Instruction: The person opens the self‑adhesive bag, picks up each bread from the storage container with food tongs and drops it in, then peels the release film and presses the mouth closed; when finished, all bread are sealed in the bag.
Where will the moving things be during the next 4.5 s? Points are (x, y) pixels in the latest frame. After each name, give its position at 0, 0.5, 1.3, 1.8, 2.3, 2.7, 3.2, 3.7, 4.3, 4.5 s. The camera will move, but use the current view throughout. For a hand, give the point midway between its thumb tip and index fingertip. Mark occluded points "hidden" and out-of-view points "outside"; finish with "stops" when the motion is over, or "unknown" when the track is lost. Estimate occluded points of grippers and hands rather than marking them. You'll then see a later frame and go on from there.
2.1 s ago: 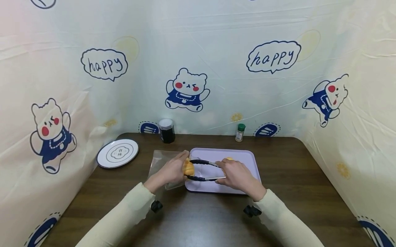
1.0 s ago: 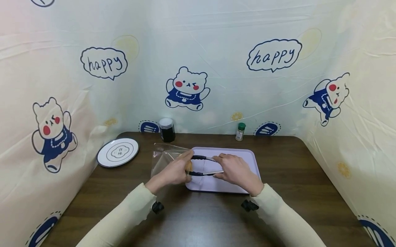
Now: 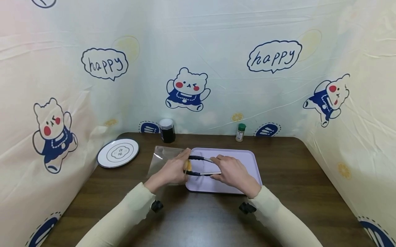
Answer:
black and steel food tongs: (204, 166) (202, 166) (209, 167) (225, 164) (243, 164) (250, 167) (252, 168) (240, 164) (223, 165) (222, 164)
clear self-adhesive plastic bag: (171, 164) (170, 163) (176, 169) stops
striped golden croissant bread: (229, 166) (229, 166) (229, 166) (229, 166) (229, 166) (229, 166) (229, 167) (215, 164) (196, 167) (196, 166)
right hand: (205, 169) (203, 168) (211, 170) (228, 166) (246, 165) (253, 169) (253, 171) (245, 166) (227, 166) (224, 165)

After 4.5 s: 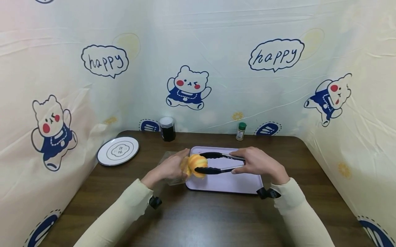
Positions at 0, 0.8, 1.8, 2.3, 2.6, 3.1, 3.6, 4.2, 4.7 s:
black and steel food tongs: (223, 163) (220, 163) (218, 162) (217, 163) (217, 161) (216, 163) (225, 159) (255, 150) (274, 156)
right hand: (225, 164) (222, 164) (220, 165) (219, 165) (219, 164) (218, 164) (227, 161) (255, 155) (273, 163)

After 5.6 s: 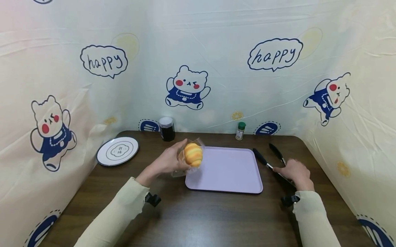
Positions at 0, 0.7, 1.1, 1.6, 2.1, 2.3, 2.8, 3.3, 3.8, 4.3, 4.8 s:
clear self-adhesive plastic bag: (186, 158) (192, 155) (194, 155) (196, 156) (192, 161) (192, 163) (195, 166) (196, 165) (203, 149) stops
golden ridged bread: hidden hidden hidden (195, 163) (194, 165) (193, 167) (196, 171) (198, 169) (202, 160) (203, 160) (200, 160)
striped golden croissant bread: (193, 155) (199, 151) (201, 151) (203, 149) (200, 151) (199, 152) (199, 153) (197, 151) (204, 146) stops
left hand: (183, 153) (189, 149) (191, 149) (190, 142) (186, 140) (186, 141) (185, 145) (183, 145) (180, 139) (183, 140) (186, 141)
right hand: (275, 170) (219, 161) (200, 166) (204, 161) (204, 159) (204, 158) (204, 156) (206, 152) (221, 140) (225, 137) (224, 137)

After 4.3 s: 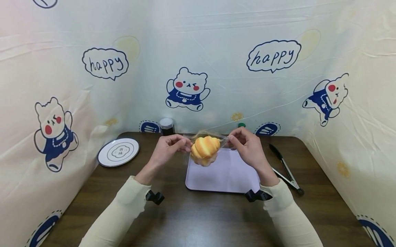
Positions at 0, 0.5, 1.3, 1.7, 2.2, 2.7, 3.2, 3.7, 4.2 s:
golden ridged bread: (203, 161) (199, 160) (194, 146) (193, 148) (191, 158) (200, 154) (205, 162) (199, 163) (189, 166)
striped golden croissant bread: (206, 147) (206, 146) (198, 130) (195, 128) (199, 138) (205, 135) (208, 146) (207, 146) (202, 154)
left hand: (183, 141) (185, 142) (176, 127) (172, 126) (178, 129) (178, 131) (183, 133) (182, 130) (187, 133)
right hand: (224, 138) (223, 138) (211, 173) (214, 174) (212, 149) (219, 139) (221, 139) (223, 143) (219, 138)

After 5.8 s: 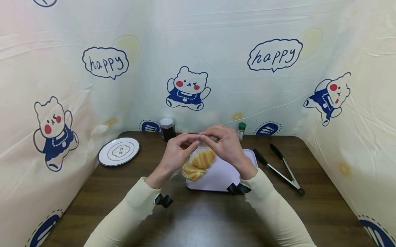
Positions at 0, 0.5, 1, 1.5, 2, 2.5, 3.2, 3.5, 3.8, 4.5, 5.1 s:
clear self-adhesive plastic bag: (198, 159) (199, 160) (200, 159) (201, 155) (203, 154) (200, 150) (194, 148) (196, 148) (198, 148) (184, 152) (182, 153)
golden ridged bread: (193, 172) (193, 173) (193, 172) (193, 167) (194, 165) (190, 162) (185, 161) (188, 162) (190, 160) (174, 167) (173, 167)
striped golden croissant bread: (204, 160) (205, 161) (205, 160) (208, 158) (209, 157) (204, 153) (198, 148) (201, 148) (203, 147) (187, 151) (186, 152)
thin release film strip: hidden hidden hidden (213, 130) (222, 128) (235, 127) (256, 131) (257, 132) (258, 132) (273, 163) (277, 186)
left hand: (195, 141) (195, 141) (196, 140) (190, 138) (188, 137) (181, 133) (169, 130) (171, 130) (173, 130) (169, 130) (169, 131)
right hand: (194, 137) (197, 135) (200, 133) (213, 125) (231, 121) (252, 119) (272, 123) (275, 125) (278, 124) (282, 141) (272, 161)

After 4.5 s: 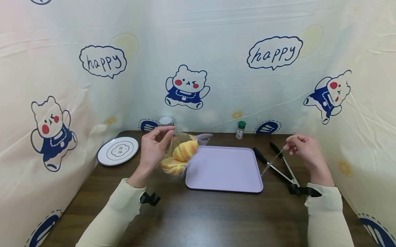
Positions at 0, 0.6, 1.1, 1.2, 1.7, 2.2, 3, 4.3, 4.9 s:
clear self-adhesive plastic bag: (183, 152) (181, 153) (181, 152) (181, 152) (181, 152) (187, 152) (192, 152) (207, 155) (206, 157)
golden ridged bread: (173, 167) (172, 167) (172, 167) (172, 167) (173, 167) (177, 166) (182, 166) (204, 170) (203, 168)
striped golden croissant bread: (186, 151) (185, 151) (185, 152) (185, 152) (185, 152) (190, 152) (196, 153) (213, 151) (212, 152)
thin release film strip: (272, 162) (277, 185) (277, 187) (277, 186) (278, 190) (278, 190) (278, 190) hidden hidden
left hand: (168, 130) (167, 131) (168, 131) (168, 131) (169, 131) (174, 131) (177, 131) (173, 136) (172, 142)
right hand: (282, 140) (272, 160) (272, 163) (272, 162) (271, 157) (239, 152) (211, 145) (229, 138) (228, 143)

